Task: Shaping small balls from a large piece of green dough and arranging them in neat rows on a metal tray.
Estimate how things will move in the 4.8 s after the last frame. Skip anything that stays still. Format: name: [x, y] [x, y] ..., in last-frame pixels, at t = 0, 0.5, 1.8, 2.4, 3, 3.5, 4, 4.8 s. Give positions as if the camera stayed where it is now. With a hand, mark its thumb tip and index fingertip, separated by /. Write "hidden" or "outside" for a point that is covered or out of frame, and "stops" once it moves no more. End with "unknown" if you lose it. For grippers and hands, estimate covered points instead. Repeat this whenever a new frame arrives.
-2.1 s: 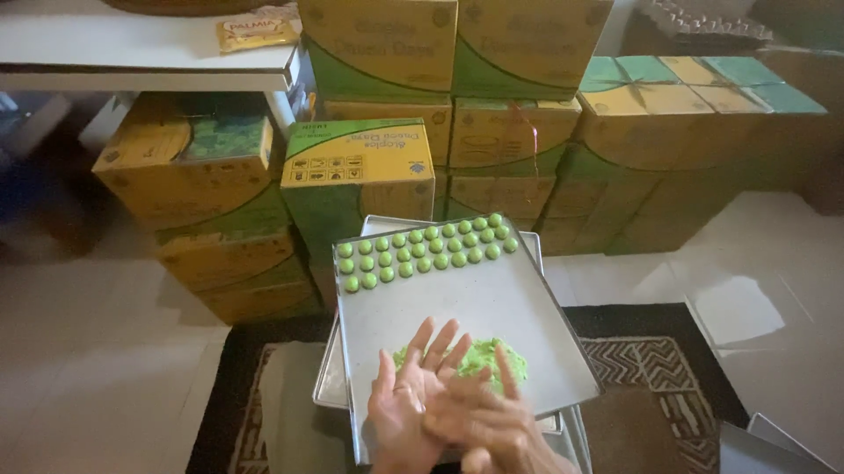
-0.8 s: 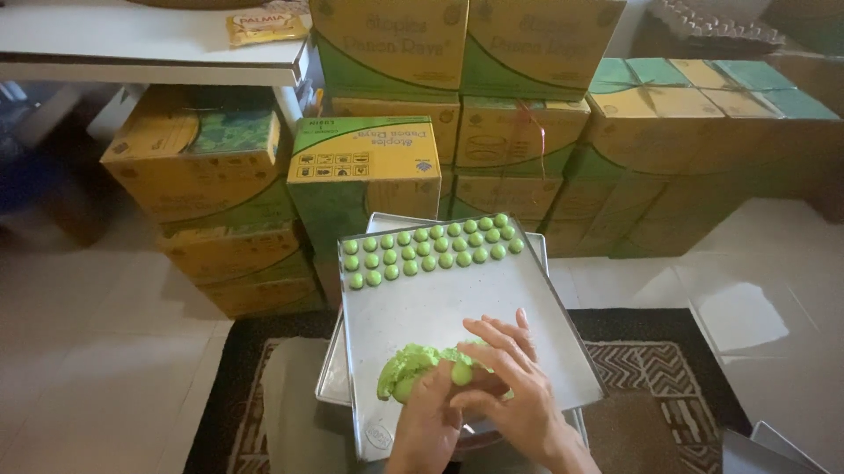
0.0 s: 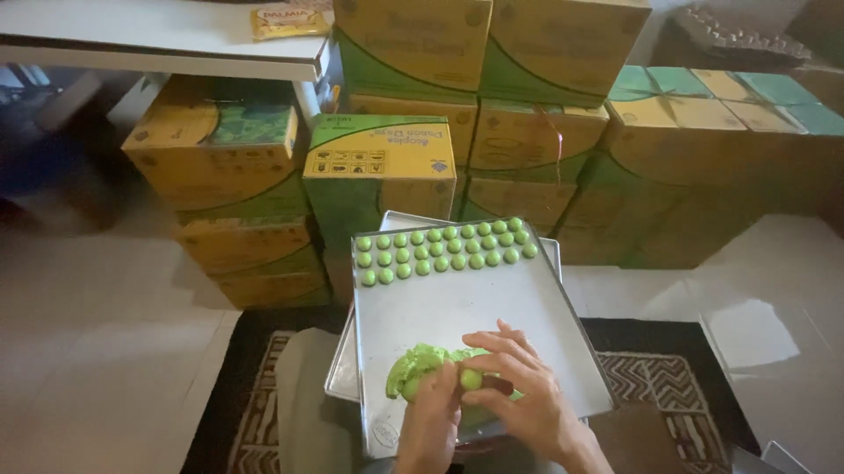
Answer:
large lump of green dough: [435, 371] [435, 371] [435, 371] [435, 371] [435, 371] [444, 387] [447, 384] [453, 369]
small green dough ball: [471, 379] [397, 291] [365, 298] stops
left hand: [444, 366]/[477, 370] [453, 380]/[481, 387] [458, 384]/[477, 388] [459, 384]/[478, 388] [459, 393]/[482, 408] [495, 425]/[500, 425] [494, 424]/[500, 423] [487, 416]/[491, 423]
right hand: [467, 399]/[465, 372] [403, 306]/[391, 284] [377, 302]/[363, 291] [385, 303]/[378, 302] [421, 332]/[408, 327] [398, 382]/[395, 366] [406, 397]/[388, 381] [488, 373]/[473, 346]

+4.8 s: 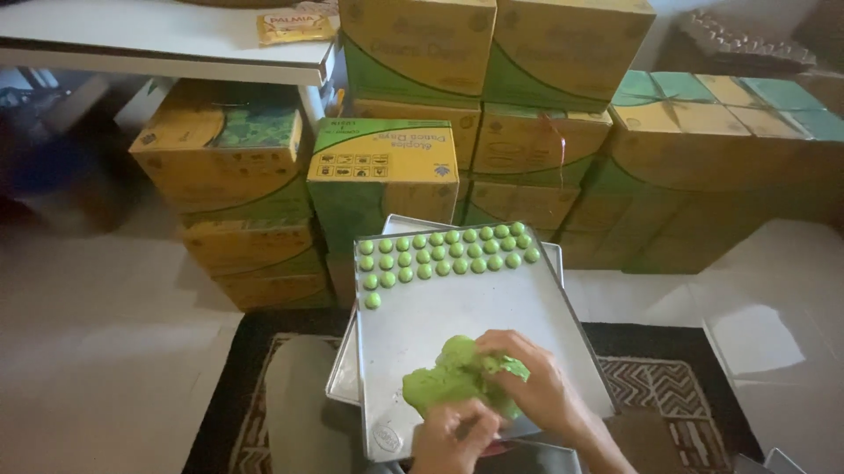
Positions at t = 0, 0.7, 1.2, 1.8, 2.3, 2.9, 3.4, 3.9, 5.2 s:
large lump of green dough: [462, 375] [495, 389] [495, 385] [481, 396] [481, 396] [481, 396] [489, 396] [520, 381] [520, 381]
small green dough ball: hidden hidden hidden [481, 363] [480, 369] [454, 368] [467, 365] [473, 370] [482, 383]
left hand: [495, 423]/[498, 430] [482, 390]/[496, 360] [485, 378]/[487, 342] [465, 376]/[481, 362] [453, 363]/[488, 370] [450, 367]/[458, 362] [455, 364]/[470, 354] [471, 371]/[473, 351] [461, 379]/[485, 383]
right hand: [495, 380]/[481, 353] [513, 376]/[505, 359] [519, 374]/[516, 345] [487, 374]/[483, 359] [480, 385]/[481, 344] [523, 370]/[512, 347] [511, 383]/[504, 361] [508, 378]/[504, 366] [481, 388]/[479, 368]

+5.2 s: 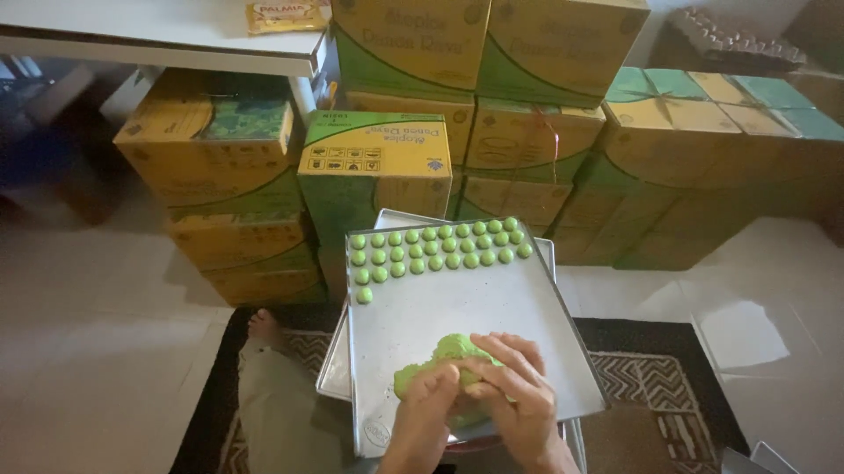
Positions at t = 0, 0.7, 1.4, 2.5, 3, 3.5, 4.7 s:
left hand: [448, 374]/[472, 378] [379, 347]/[453, 314] [407, 354]/[467, 323] [404, 351]/[461, 319] [375, 344]/[431, 306] [391, 348]/[443, 313] [462, 375]/[499, 380]
right hand: [467, 382]/[465, 363] [438, 431]/[426, 366] [424, 449]/[409, 389] [419, 435]/[406, 403] [460, 459]/[424, 399] [463, 452]/[424, 408] [451, 401]/[470, 377]

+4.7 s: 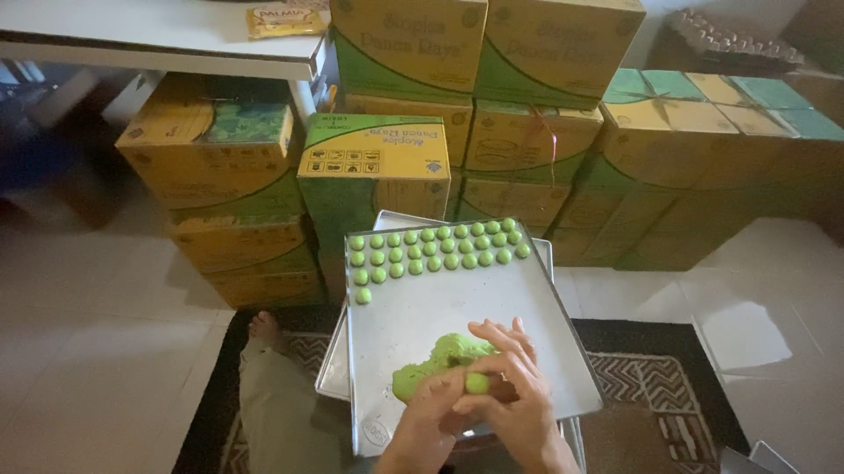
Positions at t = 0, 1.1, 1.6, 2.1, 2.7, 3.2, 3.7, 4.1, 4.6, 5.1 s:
small green dough ball: [476, 383] hidden hidden [446, 391] [450, 364] [438, 368] [424, 346] [393, 287] [376, 289] [379, 290]
left hand: [460, 374]/[497, 379] [396, 349]/[443, 320] [389, 352]/[445, 320] [403, 351]/[453, 319] [438, 360]/[470, 349] [426, 361]/[459, 358] [397, 354]/[441, 344] [420, 365]/[443, 358] stops
right hand: [449, 400]/[468, 376] [426, 454]/[416, 391] [416, 432]/[403, 415] [445, 402]/[435, 376] [451, 383]/[449, 350] [431, 387]/[436, 361] [429, 362]/[422, 340] [400, 301]/[387, 278] [385, 300]/[372, 279] [394, 295]/[379, 277]

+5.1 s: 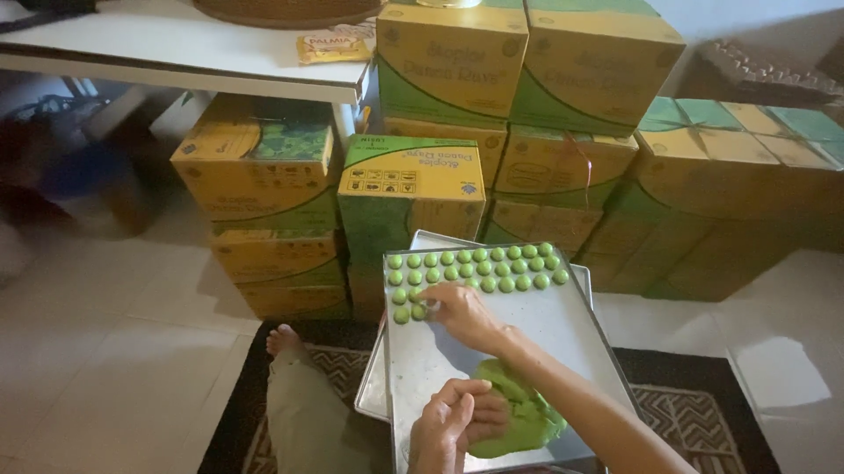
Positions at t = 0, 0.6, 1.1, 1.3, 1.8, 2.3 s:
large lump of green dough: [518, 412] [518, 412] [519, 406] [519, 408] [538, 405] [535, 406]
left hand: [467, 394]/[486, 389] [465, 393]/[485, 390] [468, 396]/[486, 391] [474, 403]/[490, 397] [510, 415]/[516, 377] [510, 414]/[520, 379]
right hand: [434, 317]/[419, 298] [448, 306]/[432, 291] [520, 405]/[525, 365] [511, 408]/[529, 400] [528, 405]/[525, 385] [538, 402]/[535, 385]

